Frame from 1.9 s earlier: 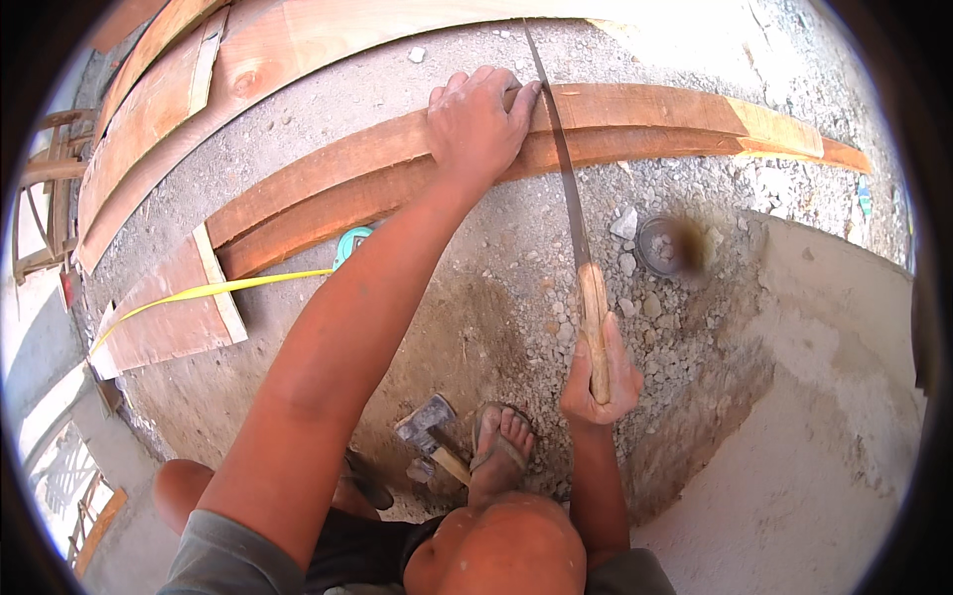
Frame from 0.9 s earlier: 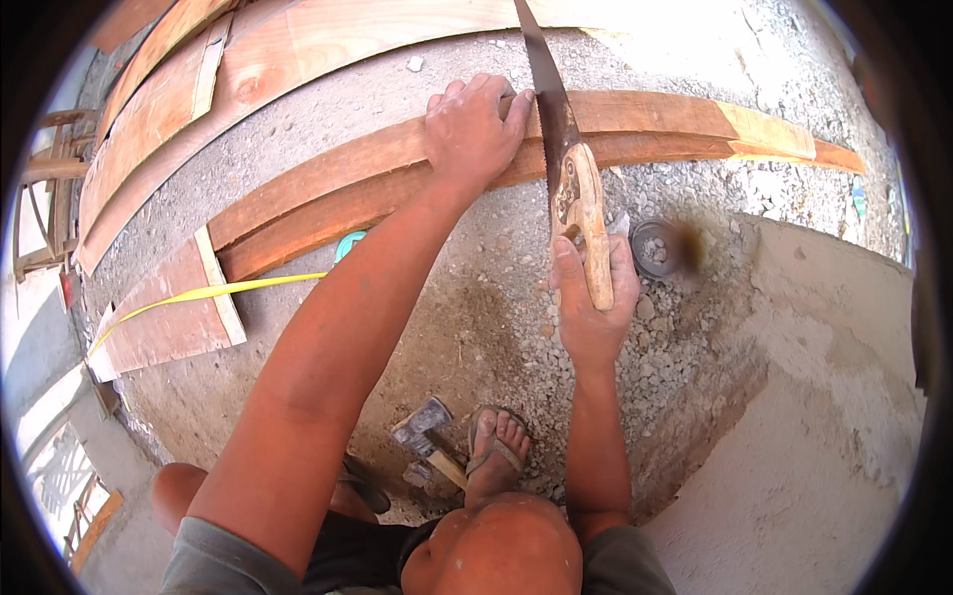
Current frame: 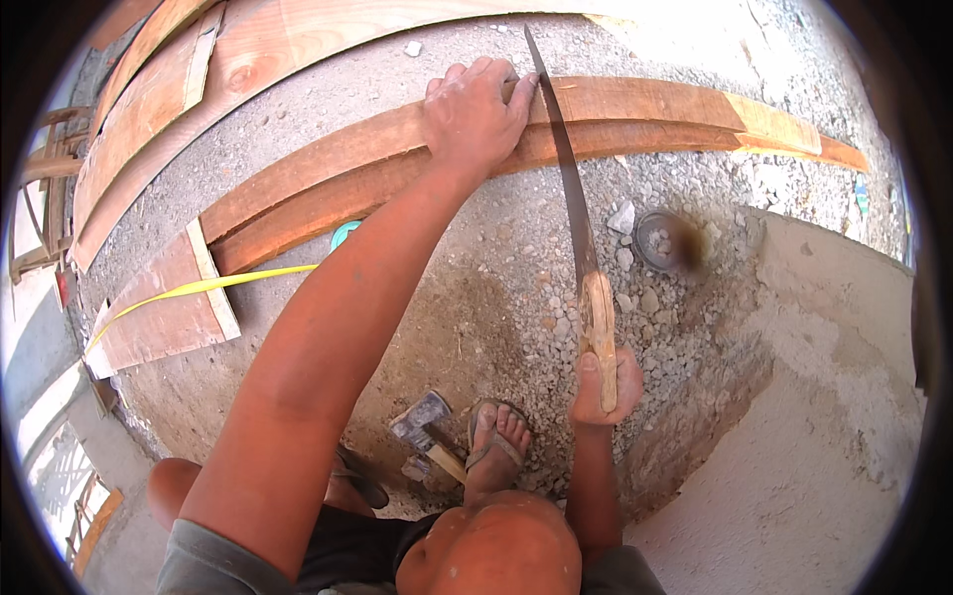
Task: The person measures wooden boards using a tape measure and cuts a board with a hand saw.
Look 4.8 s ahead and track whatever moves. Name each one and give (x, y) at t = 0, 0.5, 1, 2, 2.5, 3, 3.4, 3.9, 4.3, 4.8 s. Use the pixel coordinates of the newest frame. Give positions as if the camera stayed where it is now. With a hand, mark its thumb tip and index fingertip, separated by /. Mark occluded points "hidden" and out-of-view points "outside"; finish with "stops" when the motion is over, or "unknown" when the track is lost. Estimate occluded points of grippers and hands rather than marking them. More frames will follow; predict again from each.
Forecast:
hand saw with wooden handle: (587, 256) (573, 166) (574, 149) (580, 197) (584, 252) (585, 251) (571, 184) (570, 128) (568, 133) (580, 224)
right hand: (578, 353)/(592, 361) (568, 252)/(579, 273) (566, 242)/(580, 260) (581, 285)/(583, 294) (579, 339)/(585, 341) (580, 335)/(584, 342) (572, 281)/(575, 290) (572, 230)/(576, 246) (567, 236)/(575, 255) (575, 307)/(580, 312)

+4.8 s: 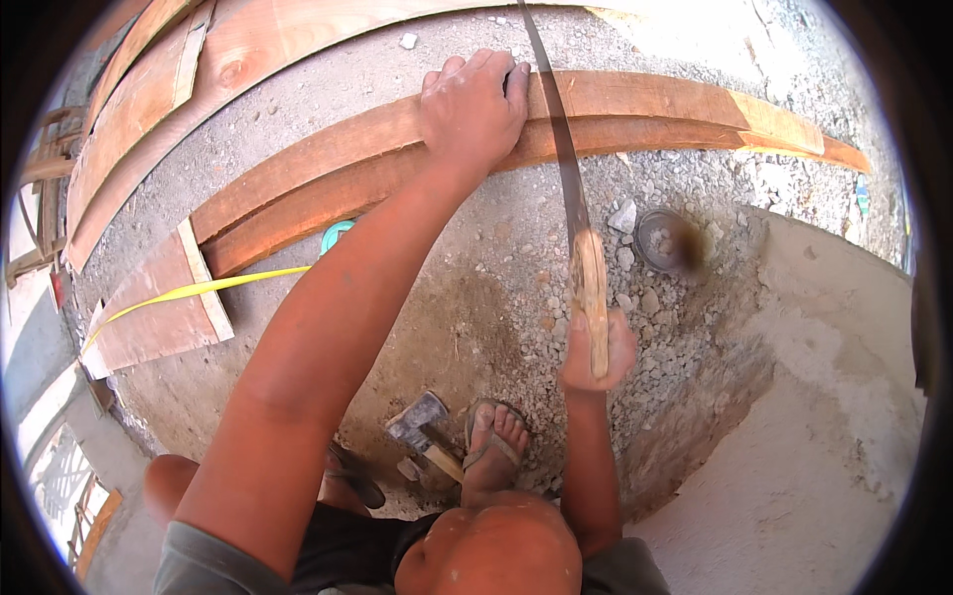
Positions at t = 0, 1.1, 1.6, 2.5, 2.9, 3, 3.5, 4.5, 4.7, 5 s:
hand saw with wooden handle: (579, 223) (580, 238) (581, 271) (578, 205) (559, 80) (560, 127) (566, 114) (556, 94) (670, 187) (676, 254)
long wooden board with plywood panel: (393, 126) (390, 127) (391, 128) (394, 135) (391, 125) (385, 133) (388, 129) (400, 125) (407, 124) (367, 125)
left hand: (523, 71)/(504, 79) (522, 69)/(503, 80) (525, 70)/(506, 81) (519, 75)/(504, 83) (521, 71)/(502, 80) (514, 72)/(496, 82) (515, 73)/(499, 85) (523, 72)/(507, 78) (521, 74)/(509, 79) (497, 166)/(498, 142)
right hand: (574, 308)/(579, 312) (579, 325)/(582, 330) (578, 360)/(582, 355) (575, 296)/(587, 311) (565, 172)/(576, 199) (569, 233)/(577, 259) (566, 218)/(574, 240) (574, 191)/(581, 218) (628, 288)/(630, 299) (590, 320)/(619, 325)

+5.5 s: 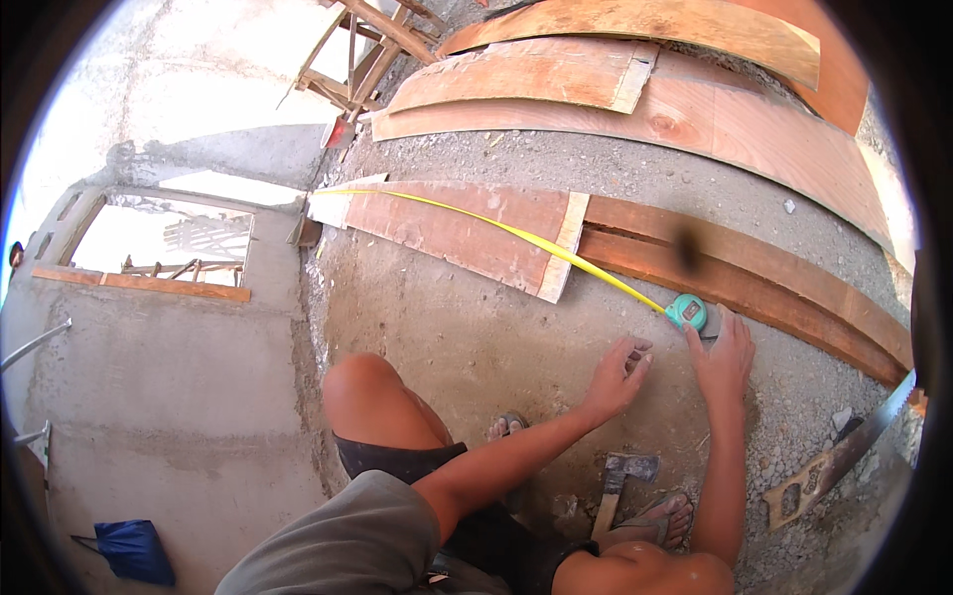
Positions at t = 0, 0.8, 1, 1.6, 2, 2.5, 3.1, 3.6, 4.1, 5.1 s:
hand saw with wooden handle: (837, 458) (837, 458) (837, 458) (837, 458) (837, 458) (837, 458) (837, 458) (850, 442) (853, 449) (869, 442)
teal tape measure: (686, 312) (606, 291) (606, 306) (619, 347) (609, 352) (611, 361) (673, 378) stops
long wooden board with plywood panel: (715, 242) (715, 242) (715, 242) (715, 242) (715, 242) (715, 242) (715, 242) (735, 239) (747, 226) (718, 255)
left hand: (643, 358)/(641, 344) (589, 300)/(592, 302) (600, 296)/(606, 301) (604, 325)/(629, 328) (596, 338)/(612, 339) (596, 350)/(614, 349) (641, 310)/(635, 298) (776, 288)/(776, 234) (771, 280)/(752, 229) (773, 322)/(783, 266)
right hand: (691, 332)/(716, 315) (603, 317)/(607, 285) (603, 318)/(616, 286) (615, 357)/(624, 334) (601, 359)/(615, 343) (608, 370)/(621, 351) (685, 372)/(708, 363) (779, 450)/(793, 455) (773, 482)/(793, 485) (834, 318)/(830, 294)

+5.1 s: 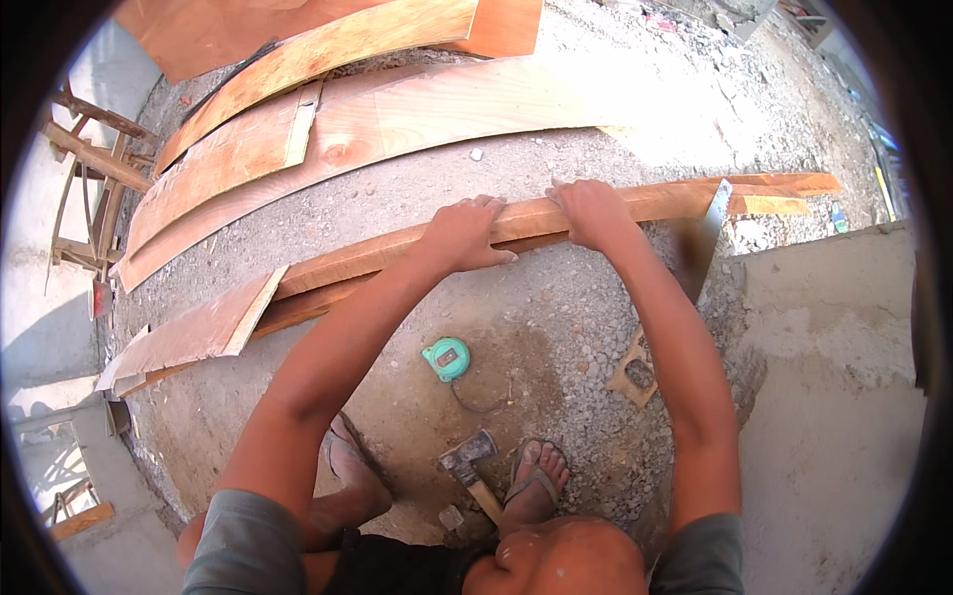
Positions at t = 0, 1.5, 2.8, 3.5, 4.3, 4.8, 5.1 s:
hand saw with wooden handle: (688, 280) (668, 322) (617, 277) (603, 282) (610, 274) (611, 286) (612, 309)
long wooden board with plywood panel: (447, 235) (465, 246) (464, 239) (459, 229) (469, 236) (462, 244) (468, 249)
left hand: (514, 260)/(499, 209) (540, 235)/(527, 210) (543, 230)/(518, 207) (547, 227)/(514, 209) (539, 233)/(529, 196) (547, 248)/(524, 211) (554, 256)/(526, 214)
right hand: (577, 217)/(562, 200) (643, 425)/(656, 426) (643, 353)/(648, 369) (617, 349)/(626, 366) (623, 344)/(630, 365) (626, 357)/(633, 377) (615, 381)/(622, 394)

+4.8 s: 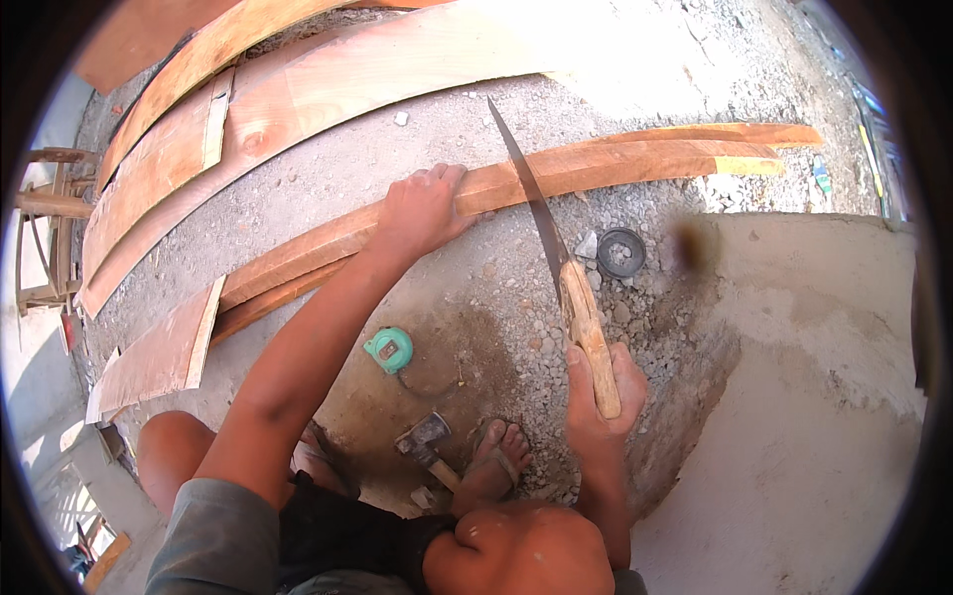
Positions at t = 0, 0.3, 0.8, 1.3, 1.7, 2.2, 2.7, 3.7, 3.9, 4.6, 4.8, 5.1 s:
hand saw with wooden handle: (558, 260) (563, 285) (546, 256) (570, 346) (553, 282) (540, 229) (551, 177) (550, 239) (536, 219) (545, 219) (542, 218) (535, 224)
long wooden board with plywood panel: (405, 210) (411, 218) (402, 220) (401, 224) (400, 226) (401, 226) (387, 237) (402, 229) (400, 228) (409, 225) (404, 224) (400, 225)
left hand: (487, 217)/(458, 177) (495, 225)/(460, 181) (494, 226)/(463, 182) (493, 223)/(466, 181) (488, 228)/(465, 183) (493, 227)/(469, 185) (497, 225)/(478, 185) (499, 233)/(481, 185) (488, 229)/(468, 185) stops
right hand: (574, 352)/(582, 374) (566, 372)/(574, 385) (556, 331)/(560, 342) (570, 418)/(579, 423) (554, 363)/(564, 370) (551, 314)/(560, 333) (562, 247)/(568, 249) (564, 317)/(574, 336) (549, 310)/(557, 322) (551, 292)/(557, 310) (553, 296)/(561, 303) (555, 303)/(574, 263)

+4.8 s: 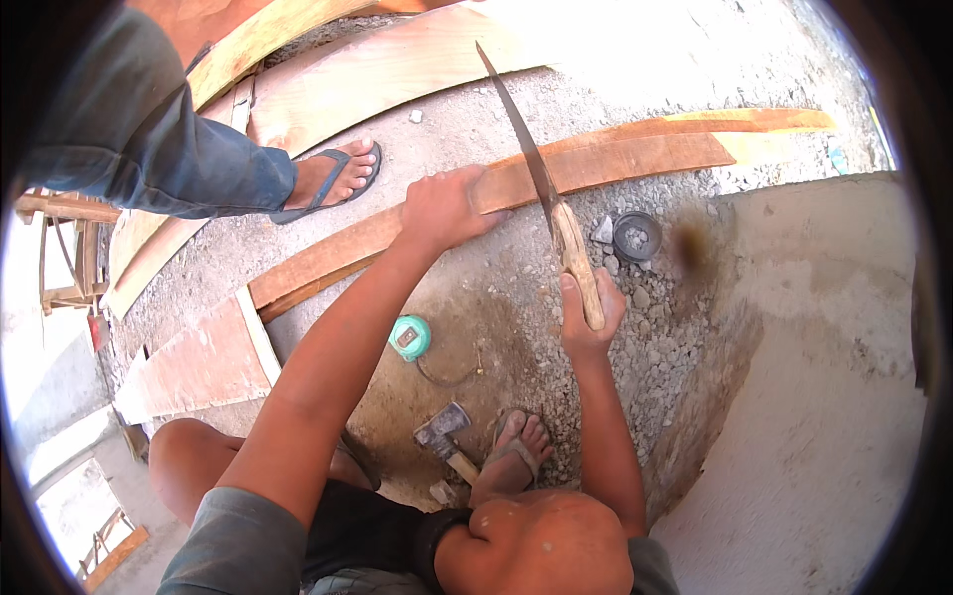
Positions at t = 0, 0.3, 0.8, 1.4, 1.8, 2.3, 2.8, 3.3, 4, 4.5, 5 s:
hand saw with wooden handle: (551, 201) (544, 205) (586, 325) (566, 279) (594, 332) (585, 314) (565, 273) (557, 239) (592, 352) stops
right hand: (566, 278)/(574, 285) (567, 283)/(585, 243) (598, 391)/(615, 351) (576, 335)/(592, 296) (599, 394)/(616, 351) (596, 365)/(612, 318) (594, 330)/(606, 286) (569, 304)/(586, 262) (599, 411)/(617, 370) (589, 421)/(608, 385) (587, 409)/(606, 373)

